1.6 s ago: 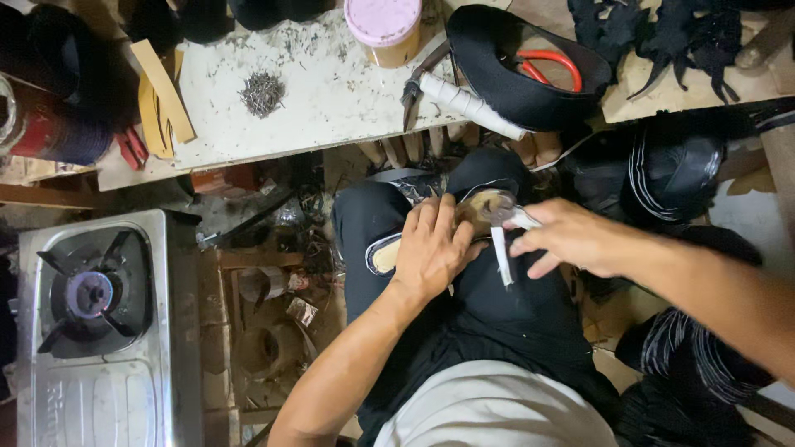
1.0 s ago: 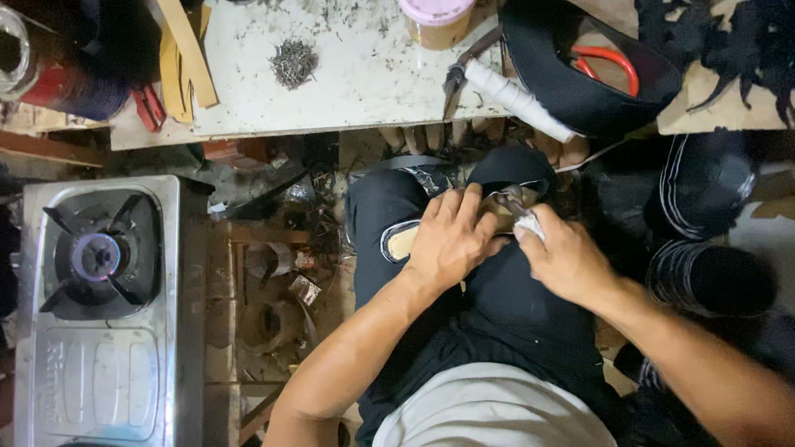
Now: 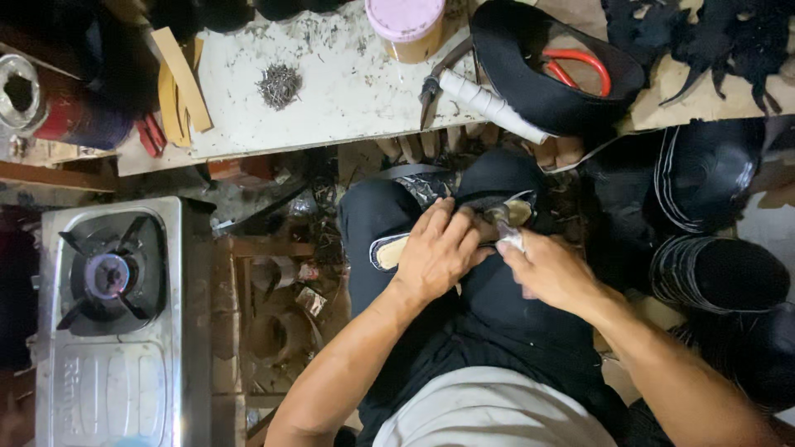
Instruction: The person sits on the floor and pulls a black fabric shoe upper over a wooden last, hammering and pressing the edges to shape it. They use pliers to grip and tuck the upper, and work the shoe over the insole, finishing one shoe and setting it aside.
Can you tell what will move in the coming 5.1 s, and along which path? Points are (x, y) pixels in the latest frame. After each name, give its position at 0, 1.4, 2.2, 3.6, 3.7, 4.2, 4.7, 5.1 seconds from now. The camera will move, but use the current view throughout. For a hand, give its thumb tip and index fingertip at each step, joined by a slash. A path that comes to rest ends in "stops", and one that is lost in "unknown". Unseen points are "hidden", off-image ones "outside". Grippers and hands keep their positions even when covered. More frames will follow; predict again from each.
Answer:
wooden last with black shoe upper: (462, 231) (465, 293) (478, 294) (474, 294) (475, 296) (472, 301) (467, 310) (462, 310)
pliers with white-wrapped handles: (511, 238) (523, 309) (545, 298) (523, 286) (523, 285) (523, 287) (509, 296) (496, 300)
left hand: (487, 251)/(475, 225) (469, 292)/(462, 257) (478, 296)/(482, 259) (467, 275)/(480, 240) (466, 275)/(481, 242) (463, 280)/(480, 246) (461, 273)/(464, 262) (444, 280)/(443, 258)
right hand: (510, 237)/(511, 247) (528, 326)/(509, 315) (538, 314)/(535, 318) (511, 299)/(512, 288) (515, 296)/(515, 289) (515, 301)/(530, 299) (508, 314)/(526, 309) (497, 317)/(509, 324)

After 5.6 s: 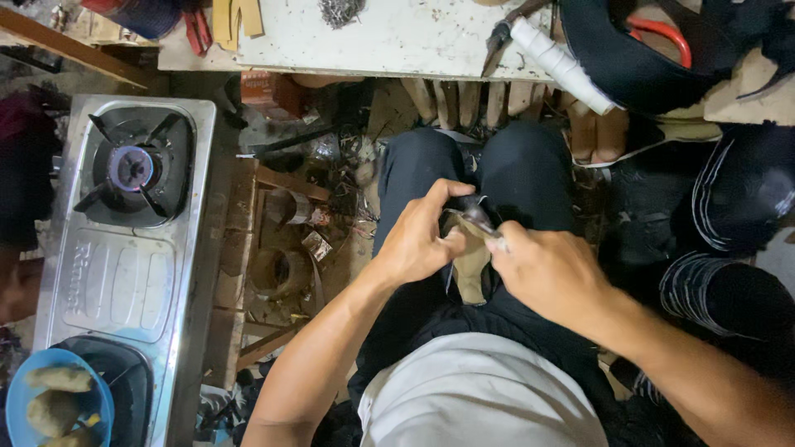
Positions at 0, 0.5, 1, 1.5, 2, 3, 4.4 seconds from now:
wooden last with black shoe upper: (470, 256) (459, 235) (442, 221) (464, 173) (457, 171) (458, 153) (347, 169)
pliers with white-wrapped handles: (493, 236) (530, 268) (525, 256) (459, 243) (455, 243) (445, 218) (436, 167)
left hand: (456, 233)/(466, 191) (441, 223)/(451, 181) (418, 205)/(408, 165) (411, 214)/(403, 186) (406, 233)/(404, 204) (413, 186)/(411, 162) (302, 209)/(265, 182)
right hand: (494, 250)/(507, 250) (503, 266)/(500, 261) (522, 268)/(512, 254) (459, 257)/(452, 243) (454, 254)/(451, 230) (445, 230)/(452, 225) (410, 180)/(411, 148)

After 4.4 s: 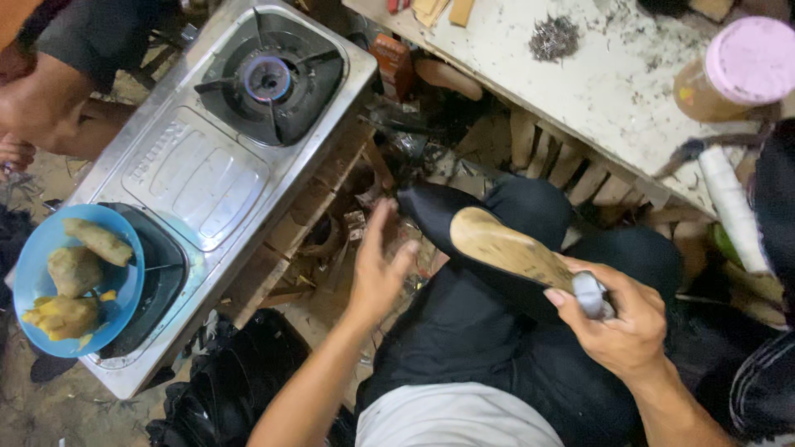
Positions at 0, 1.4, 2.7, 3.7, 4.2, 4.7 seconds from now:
wooden last with black shoe upper: (491, 241) (517, 300) (593, 396) (561, 411) (532, 396) (548, 350)
pliers with white-wrapped handles: (591, 296) (588, 333) (585, 377) (547, 375) (508, 368) (534, 413)
left hand: (420, 248)/(395, 202) (518, 272)/(511, 224) (600, 388)/(633, 352) (575, 378)/(586, 359) (531, 349)/(536, 332) (575, 298)/(577, 283)
right hand: (553, 289)/(573, 263) (569, 335)/(566, 332) (633, 417)/(636, 431) (600, 437)/outside (560, 435)/(565, 427) (613, 351)/(622, 335)

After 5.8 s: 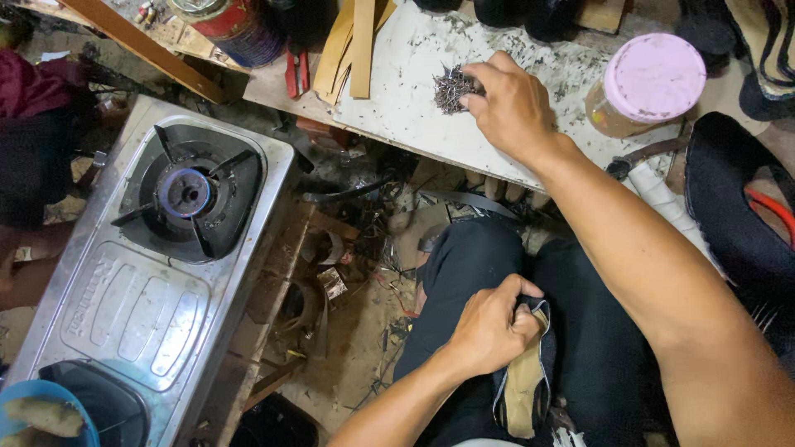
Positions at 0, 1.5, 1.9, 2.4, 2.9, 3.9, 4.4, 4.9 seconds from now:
wooden last with black shoe upper: (524, 369) (531, 372) (547, 399) (533, 370) (538, 404) outside outside (561, 443)
hammer with white-wrapped handle: (661, 201) (661, 201) (661, 201) (661, 201) (661, 201) (661, 201) (652, 216) (629, 435)
small metal nail: hidden (495, 139) (553, 169) (483, 76) (552, 337) (560, 376) (565, 385) (566, 381)
left hand: (523, 313)/(531, 295) (533, 315)/(543, 296) (548, 337)/(559, 321) (532, 312)/(544, 295) (538, 349)/(550, 326) (564, 392)/(561, 379) (562, 390)/(558, 384) (565, 382)/(564, 375)
right hand: (462, 101)/(464, 84) (507, 137)/(500, 140) (560, 172)/(552, 171) (484, 75)/(480, 76) (564, 341)/(558, 332) (567, 376)/(569, 357) (663, 256)/(689, 229) outside

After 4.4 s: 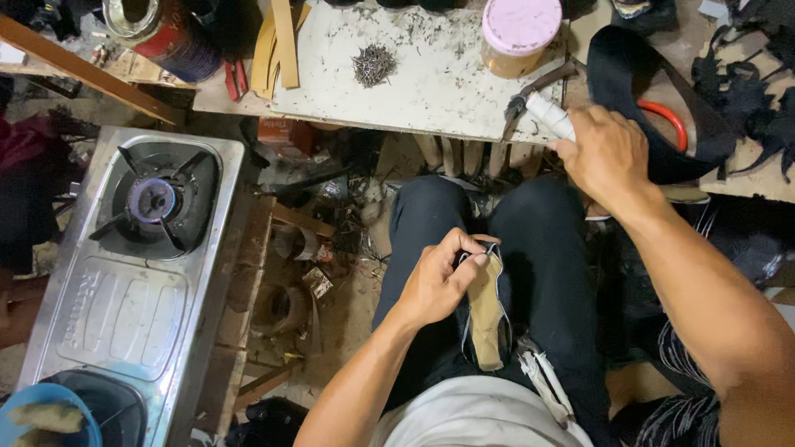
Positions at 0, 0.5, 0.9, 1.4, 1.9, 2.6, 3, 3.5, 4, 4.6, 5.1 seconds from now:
wooden last with black shoe upper: (486, 308) (489, 304) (490, 304) (486, 304) (467, 265) (53, 239) (87, 216) (452, 289) (494, 302) (520, 308) (514, 310)
pliers with white-wrapped handles: (540, 376) (540, 376) (540, 376) (540, 376) (540, 376) (532, 338) (598, 317) (611, 319) (589, 313) (555, 293) (555, 312)
hammer with white-wrapped handle: (559, 122) (558, 299) (578, 310) (574, 203) (539, 124) stops
left hand: (481, 257)/(479, 256) (485, 253)/(484, 249) (486, 251)/(482, 248) (494, 290)/(485, 254) (462, 262)/(441, 219) (131, 193)/(110, 172) (149, 194)/(115, 151) (452, 280)/(436, 217) (504, 290)/(498, 241) (530, 304)/(529, 246) (523, 283)/(527, 245)
right hand: (558, 141)/(572, 112) (568, 325)/(572, 295) (569, 333)/(575, 298) (565, 222)/(577, 182) (542, 167)/(545, 140) (540, 347)/(535, 321) (609, 318)/(582, 296) (560, 338)/(546, 275) (550, 331)/(555, 288) (587, 316)/(561, 270) (566, 325)/(556, 290)

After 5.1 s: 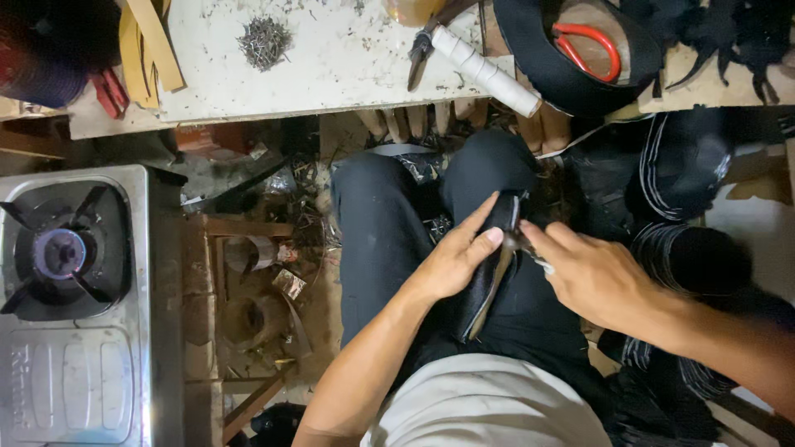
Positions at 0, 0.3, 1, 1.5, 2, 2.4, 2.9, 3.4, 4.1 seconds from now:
wooden last with black shoe upper: (493, 263) (501, 267) (502, 265) (501, 265) (503, 268) (514, 272) (499, 268) (497, 271) (499, 275)
pliers with white-wrapped handles: (534, 255) (556, 241) (557, 247) (546, 250) (553, 255) (561, 243) (547, 252) (535, 263) (543, 266)
left hand: (497, 234)/(493, 193) (514, 249)/(501, 201) (515, 242)/(504, 199) (506, 232)/(503, 196) (512, 244)/(508, 202) (522, 254)/(517, 204) (505, 242)/(504, 203) (501, 242)/(500, 202) (502, 246)/(504, 213)
right hand: (547, 266)/(531, 233) (571, 262)/(553, 235) (561, 268)/(545, 246) (548, 270)/(535, 225) (549, 271)/(542, 237) (591, 264)/(557, 226) (550, 279)/(531, 223) (535, 278)/(530, 226) (535, 285)/(532, 244)

